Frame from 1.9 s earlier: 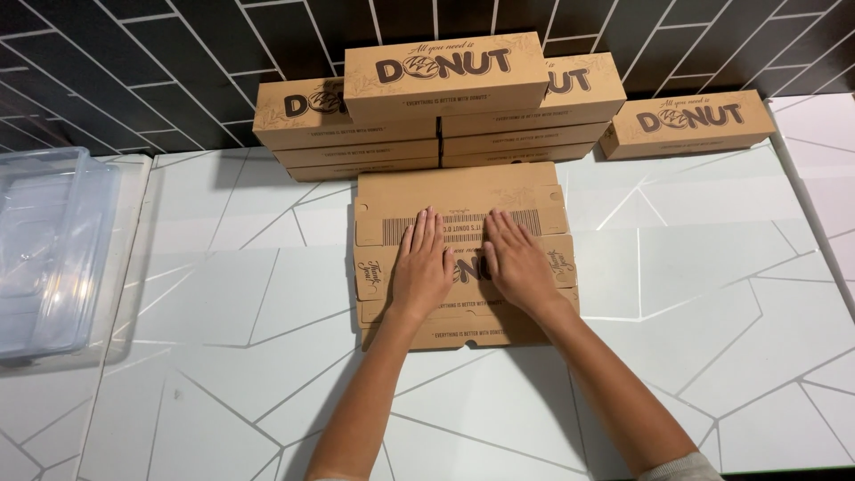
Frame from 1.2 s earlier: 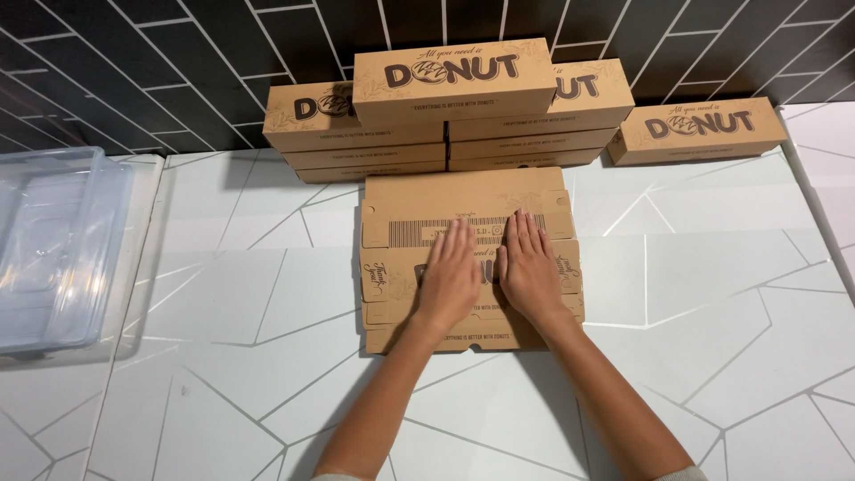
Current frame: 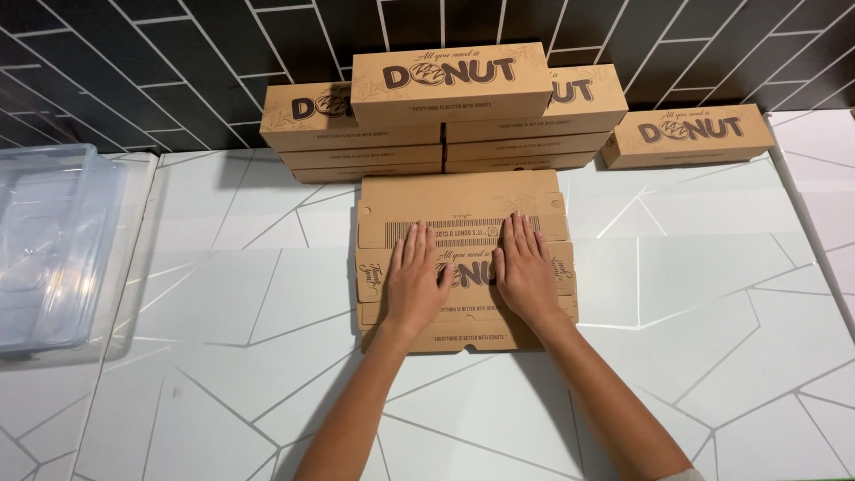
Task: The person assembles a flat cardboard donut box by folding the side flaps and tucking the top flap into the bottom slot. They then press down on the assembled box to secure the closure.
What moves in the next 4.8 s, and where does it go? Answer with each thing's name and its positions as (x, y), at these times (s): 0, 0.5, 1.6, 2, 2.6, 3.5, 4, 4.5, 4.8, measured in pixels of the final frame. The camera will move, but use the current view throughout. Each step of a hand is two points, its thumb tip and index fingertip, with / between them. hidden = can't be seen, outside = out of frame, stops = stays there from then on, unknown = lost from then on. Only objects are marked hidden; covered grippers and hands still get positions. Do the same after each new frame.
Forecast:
left hand: (454, 264)/(432, 231) (440, 265)/(428, 231) (443, 266)/(429, 232) (490, 268)/(481, 234) (475, 271)/(448, 234) (430, 260)/(424, 227) stops
right hand: (496, 250)/(505, 220) (448, 266)/(453, 233) (468, 259)/(481, 227) (495, 254)/(510, 224) (496, 254)/(511, 224) (465, 253)/(472, 222) (482, 248)/(493, 220) (502, 246)/(511, 218) (445, 263)/(452, 231)

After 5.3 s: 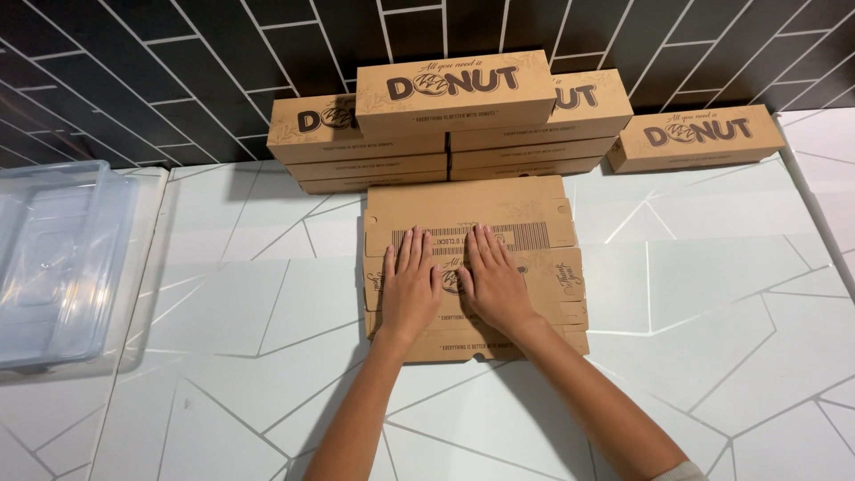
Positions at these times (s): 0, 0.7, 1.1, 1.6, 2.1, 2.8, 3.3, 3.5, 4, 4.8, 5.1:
left hand: (437, 268)/(429, 235) (468, 267)/(456, 235) (490, 274)/(475, 238) (476, 270)/(458, 235) (450, 267)/(433, 233) (450, 267)/(433, 233) (450, 267)/(433, 234) (451, 266)/(433, 233) (463, 266)/(455, 233) (441, 257)/(422, 228) (439, 261)/(422, 230)
right hand: (457, 269)/(468, 235) (506, 257)/(514, 227) (504, 258)/(512, 227) (503, 258)/(512, 228) (455, 266)/(455, 234) (471, 261)/(483, 228) (474, 263)/(488, 229) (499, 255)/(514, 224) stops

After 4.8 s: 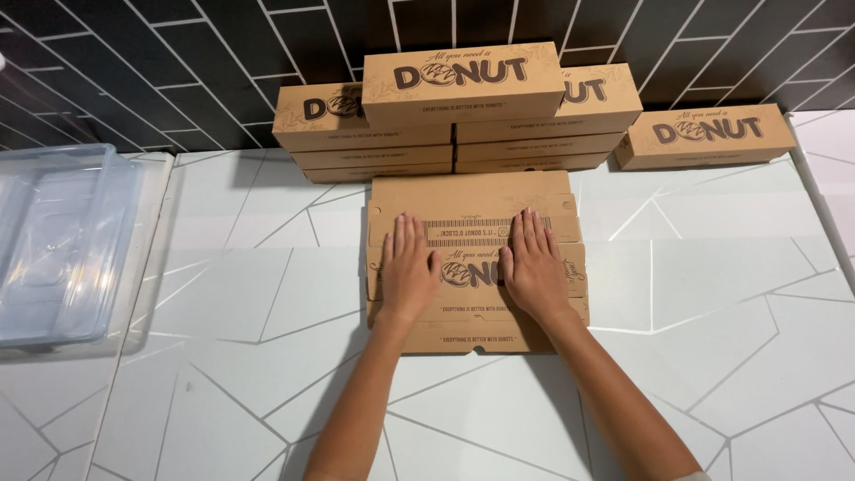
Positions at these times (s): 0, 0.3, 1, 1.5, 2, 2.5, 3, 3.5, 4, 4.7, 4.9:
left hand: (441, 252)/(423, 222) (439, 256)/(422, 224) (433, 254)/(423, 222) (434, 254)/(424, 224) (434, 254)/(424, 223) (434, 255)/(424, 224) (435, 257)/(425, 225) (504, 261)/(498, 230) (482, 265)/(467, 229) (444, 257)/(425, 224) (445, 256)/(427, 223)
right hand: (502, 249)/(515, 219) (503, 248)/(516, 219) (478, 253)/(489, 222) (482, 252)/(491, 221) (491, 253)/(503, 222) (500, 251)/(514, 220) (502, 249)/(516, 216) (509, 248)/(521, 214) (508, 246)/(520, 213) (508, 247)/(518, 213) (478, 251)/(489, 216)

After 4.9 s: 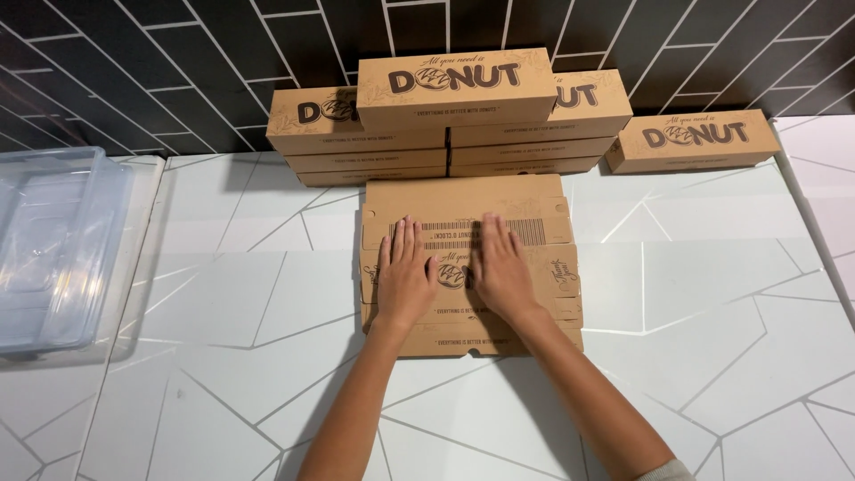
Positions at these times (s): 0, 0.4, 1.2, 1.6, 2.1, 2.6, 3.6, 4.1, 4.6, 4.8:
left hand: (437, 258)/(419, 225) (431, 259)/(419, 226) (430, 259)/(419, 226) (431, 260)/(419, 226) (469, 268)/(470, 235) (466, 264)/(459, 234) (425, 256)/(415, 224) stops
right hand: (469, 253)/(480, 219) (475, 252)/(490, 221) (458, 258)/(470, 226) (477, 251)/(491, 220) (472, 265)/(476, 227) (474, 259)/(478, 224) (444, 265)/(444, 230) (453, 260)/(459, 222) (482, 252)/(496, 218) (473, 258)/(484, 223)

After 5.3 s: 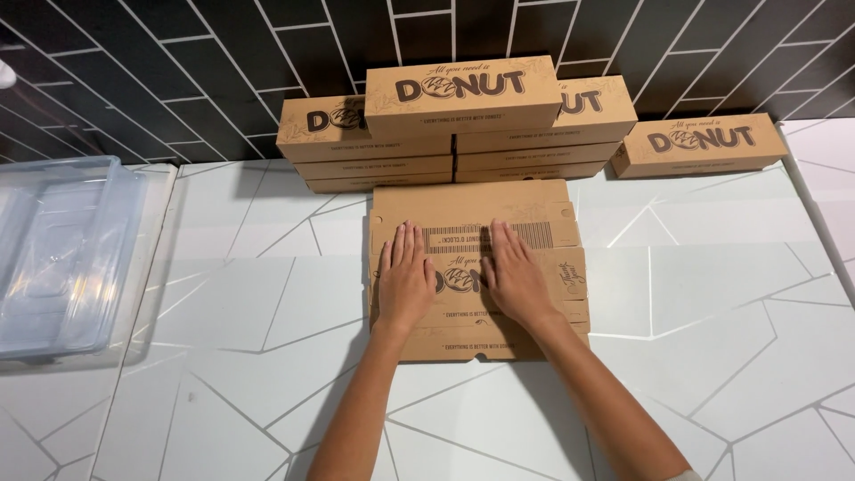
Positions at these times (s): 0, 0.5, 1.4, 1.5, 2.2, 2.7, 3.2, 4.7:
left hand: (430, 259)/(420, 230) (499, 271)/(491, 239) (438, 257)/(416, 229) (459, 261)/(436, 231) (437, 262)/(428, 232) (435, 263)/(428, 233) (435, 263)/(427, 233) (464, 270)/(450, 237)
right hand: (482, 259)/(492, 225) (507, 255)/(519, 221) (508, 253)/(521, 219) (507, 254)/(519, 220) (441, 267)/(441, 230) (438, 271)/(440, 236) (456, 262)/(472, 230) (506, 261)/(525, 229)

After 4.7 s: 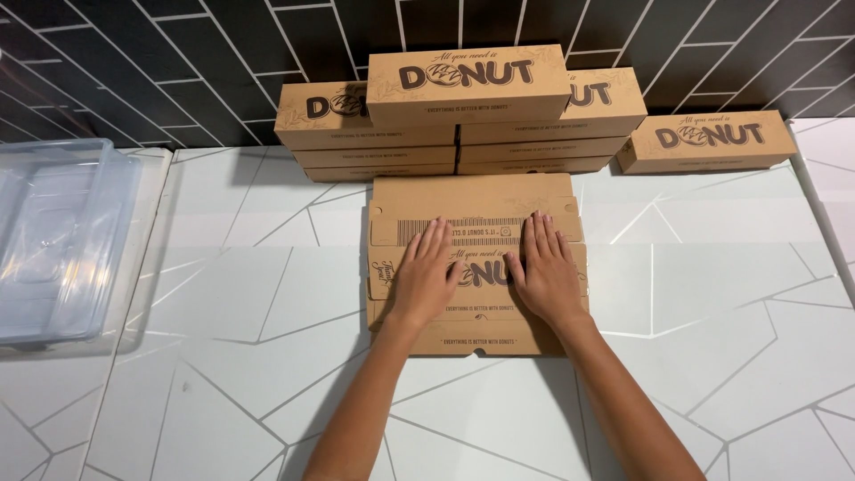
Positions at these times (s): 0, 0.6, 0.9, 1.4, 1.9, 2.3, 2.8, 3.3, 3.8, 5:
left hand: (464, 261)/(451, 228) (437, 256)/(419, 224) (466, 263)/(450, 229) (436, 256)/(423, 224) (437, 256)/(425, 223) (435, 257)/(422, 223) (437, 256)/(424, 224) (477, 259)/(462, 225) (460, 257)/(435, 223) (453, 260)/(438, 226)
right hand: (506, 253)/(526, 221) (506, 253)/(524, 222) (506, 253)/(524, 222) (444, 264)/(447, 231) (441, 263)/(447, 230) (499, 249)/(515, 221) (514, 248)/(528, 219) (516, 248)/(530, 220) (515, 247)/(530, 219) (478, 251)/(496, 220)

